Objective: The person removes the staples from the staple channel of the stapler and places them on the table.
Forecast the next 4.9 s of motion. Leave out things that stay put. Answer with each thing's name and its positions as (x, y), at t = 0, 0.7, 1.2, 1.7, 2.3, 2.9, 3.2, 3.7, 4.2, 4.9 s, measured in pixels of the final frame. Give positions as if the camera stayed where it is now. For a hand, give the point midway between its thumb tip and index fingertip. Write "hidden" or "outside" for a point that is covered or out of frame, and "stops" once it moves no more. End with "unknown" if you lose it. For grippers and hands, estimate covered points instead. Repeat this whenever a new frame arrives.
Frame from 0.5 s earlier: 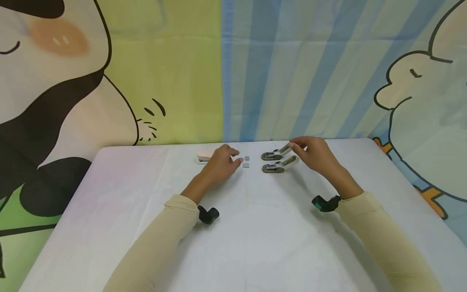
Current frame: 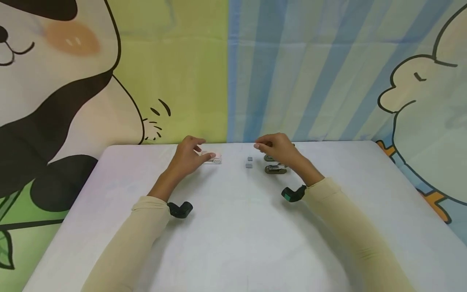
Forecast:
pink stapler: (214, 158) (211, 157) (216, 166) (227, 174) (238, 189) (241, 198) (240, 198) (241, 198) stops
left hand: (208, 149) (203, 156) (209, 168) (220, 177) (231, 193) (236, 203) stops
right hand: (252, 145) (215, 157) (219, 166) (232, 175) (243, 192) (241, 202) (238, 202) (238, 202) (238, 198) (249, 194)

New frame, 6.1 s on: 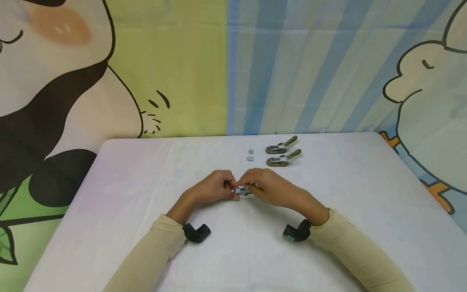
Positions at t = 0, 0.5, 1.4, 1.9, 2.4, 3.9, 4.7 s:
right hand: (241, 187) (240, 192) (241, 189) (246, 188) (245, 190) (254, 165) (250, 166)

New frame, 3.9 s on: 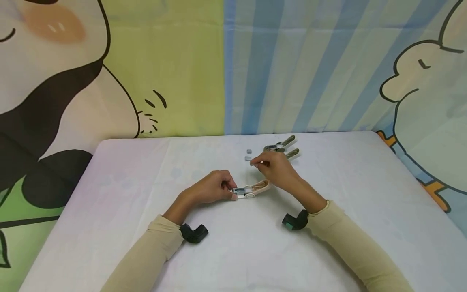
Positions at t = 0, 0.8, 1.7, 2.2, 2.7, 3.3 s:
pink stapler: (248, 191) (248, 191) (249, 191) (249, 191) (250, 191) (274, 181)
left hand: (234, 195) (234, 195) (234, 195) (234, 195) (237, 195) (260, 183)
right hand: (251, 165) (247, 166) (252, 169) (259, 189) (263, 188) (286, 177)

